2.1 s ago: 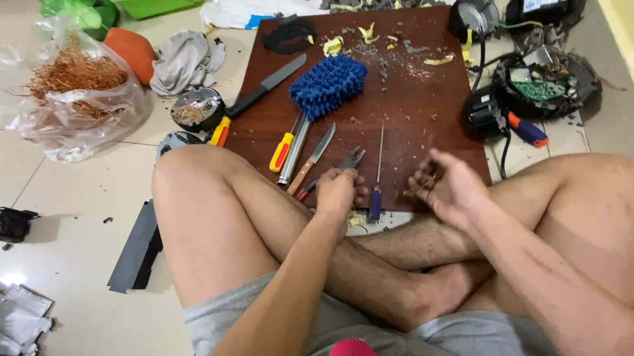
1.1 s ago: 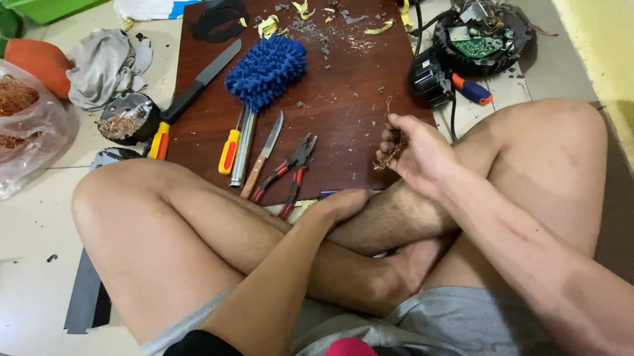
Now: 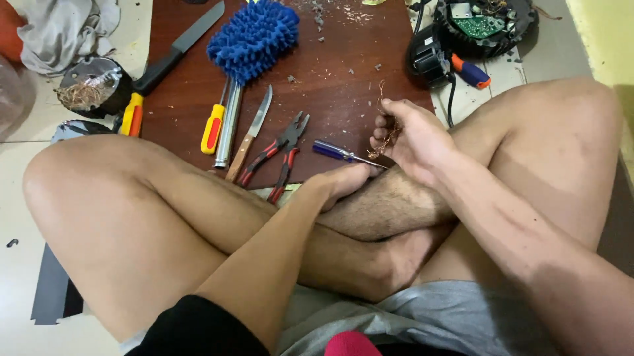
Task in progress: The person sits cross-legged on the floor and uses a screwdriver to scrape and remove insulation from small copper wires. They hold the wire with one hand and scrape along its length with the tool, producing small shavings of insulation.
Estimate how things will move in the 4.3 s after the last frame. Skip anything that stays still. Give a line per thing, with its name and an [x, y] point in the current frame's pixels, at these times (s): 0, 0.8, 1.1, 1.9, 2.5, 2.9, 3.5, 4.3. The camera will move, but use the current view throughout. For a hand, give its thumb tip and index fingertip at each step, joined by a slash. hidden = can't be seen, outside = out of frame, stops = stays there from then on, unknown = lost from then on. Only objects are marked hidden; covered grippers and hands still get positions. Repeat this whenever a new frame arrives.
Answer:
small bunch of copper wire: [385, 133] [450, 75] [409, 121] [352, 155] [354, 154] [348, 166] [343, 152] [346, 162]
left hand: [391, 172]/[380, 179] [358, 196]/[372, 190] [373, 173]/[376, 179] [288, 113]/[298, 120] [236, 99]/[254, 96] [344, 172]/[345, 168] [340, 172]/[338, 163] [339, 165]/[336, 160]
right hand: [384, 101]/[388, 107] [456, 38]/[452, 44] [407, 94]/[407, 106] [342, 138]/[347, 145] [365, 119]/[365, 128] [358, 125]/[349, 132] [340, 160]/[340, 159] [342, 148]/[344, 157]

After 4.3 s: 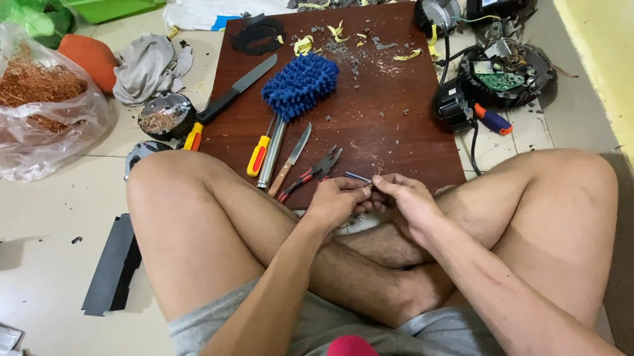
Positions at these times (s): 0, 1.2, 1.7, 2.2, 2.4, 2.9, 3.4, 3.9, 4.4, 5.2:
left hand: [371, 193]/[366, 188] [367, 191]/[356, 176] [364, 183]/[366, 182] [363, 185]/[367, 178] [361, 182]/[366, 177] [363, 185]/[363, 179] [365, 186]/[364, 178] [367, 191]/[369, 180] [368, 182]/[371, 183] [363, 173]/[356, 162]
right hand: [374, 177]/[375, 186] [384, 175]/[379, 184] [374, 182]/[372, 186] [378, 181]/[370, 186] [384, 173]/[384, 183] [373, 186]/[374, 186] [379, 177]/[380, 187] [383, 177]/[388, 183] stops

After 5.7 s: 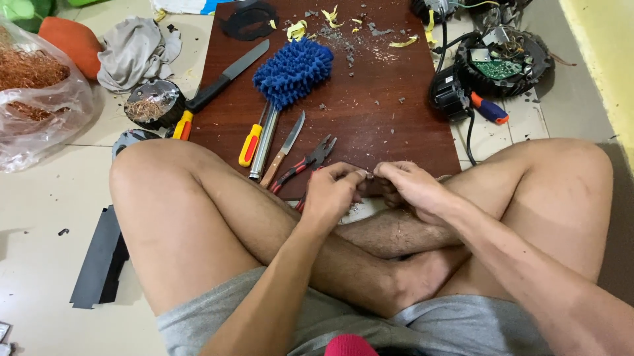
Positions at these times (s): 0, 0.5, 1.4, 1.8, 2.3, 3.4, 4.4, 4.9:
small bunch of copper wire: [372, 178] [367, 177] [367, 183] [365, 178] [371, 175] [365, 191] [366, 191] [369, 181]
left hand: [364, 178]/[366, 178] [355, 173]/[359, 180] [367, 186]/[360, 195] [363, 180]/[365, 191] [358, 175]/[359, 186] [361, 196]/[360, 200] [358, 198]/[360, 202] [359, 190]/[357, 185]
right hand: [376, 172]/[379, 183] [378, 174]/[373, 185] [372, 182]/[371, 194] [370, 174]/[368, 189] [372, 164]/[375, 181] [371, 187]/[373, 203] [371, 186]/[374, 200] [376, 170]/[376, 178]

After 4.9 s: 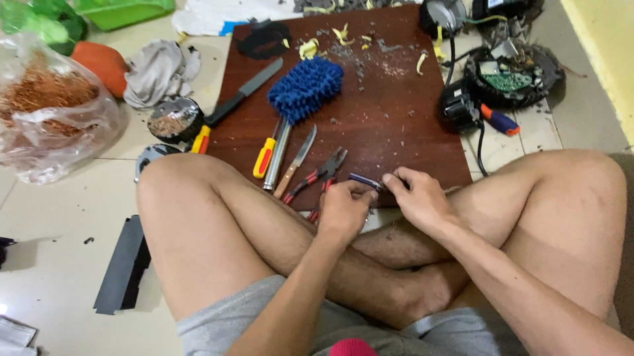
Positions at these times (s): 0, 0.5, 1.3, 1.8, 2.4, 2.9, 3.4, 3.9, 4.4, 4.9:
small bunch of copper wire: [381, 189] [382, 185] [379, 184] [374, 192] [338, 191] [331, 185] [339, 177] [352, 177] [366, 178] [369, 192]
left hand: [372, 198]/[370, 194] [365, 189]/[366, 182] [373, 200]/[374, 193] [367, 192]/[366, 196] [325, 182]/[329, 186] [321, 178]/[324, 181] [336, 178]/[339, 178] [337, 179]/[344, 183] [352, 181]/[356, 192] [354, 197]/[359, 195]
right hand: [388, 178]/[388, 186] [388, 172]/[388, 188] [364, 194]/[368, 187] [378, 204]/[388, 180] [349, 208]/[344, 199] [335, 189]/[335, 200] [348, 193]/[345, 199] [370, 178]/[359, 182] [391, 178]/[385, 169] [380, 195]/[379, 203]

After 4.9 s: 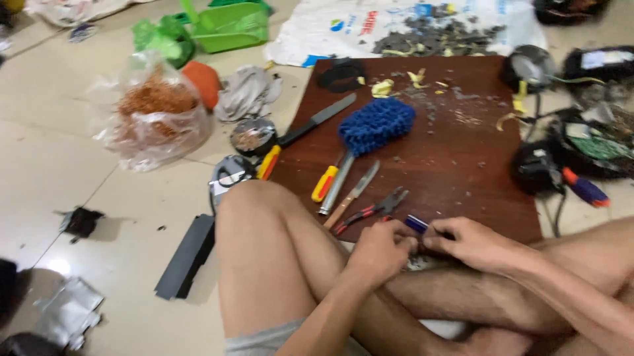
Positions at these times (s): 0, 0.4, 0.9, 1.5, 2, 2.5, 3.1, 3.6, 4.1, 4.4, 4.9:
small bunch of copper wire: [421, 239] [404, 236] [405, 235] [407, 242] [395, 233] [408, 237] [389, 225] [398, 234] [407, 234] [405, 231] [414, 223]
left hand: [407, 244]/[411, 242] [395, 242]/[400, 239] [399, 242]/[396, 241] [404, 258]/[401, 254] [403, 245]/[400, 233] [400, 242]/[398, 239] [377, 222]/[376, 228] [386, 240]/[394, 237] [400, 241]/[400, 237] [396, 235]/[398, 237] [407, 227]/[406, 226]
right hand: [432, 243]/[430, 252] [411, 240]/[409, 241] [410, 235]/[405, 240] [417, 249]/[412, 250] [413, 243]/[419, 238] [419, 240]/[422, 236] [417, 244]/[412, 232] [411, 235]/[412, 241] [411, 234]/[407, 240] [417, 229]/[414, 236] [425, 223]/[424, 221]

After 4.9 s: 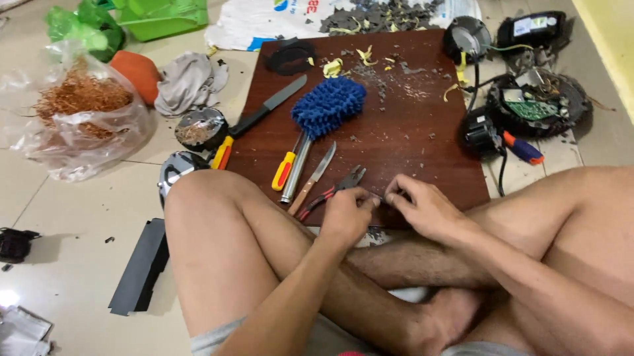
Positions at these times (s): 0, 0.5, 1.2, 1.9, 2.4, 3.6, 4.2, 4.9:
left hand: [374, 203]/[373, 203] [360, 202]/[364, 201] [361, 204]/[366, 201] [367, 208]/[368, 208] [366, 209]/[369, 209] [367, 200]/[374, 209] [382, 208]/[373, 200] [368, 202]/[368, 208]
right hand: [389, 199]/[390, 197] [400, 181]/[407, 177] [384, 209]/[387, 215] [399, 191]/[381, 180] [385, 207]/[392, 216] [395, 194]/[382, 183] [383, 194]/[380, 194] [378, 192]/[374, 193]

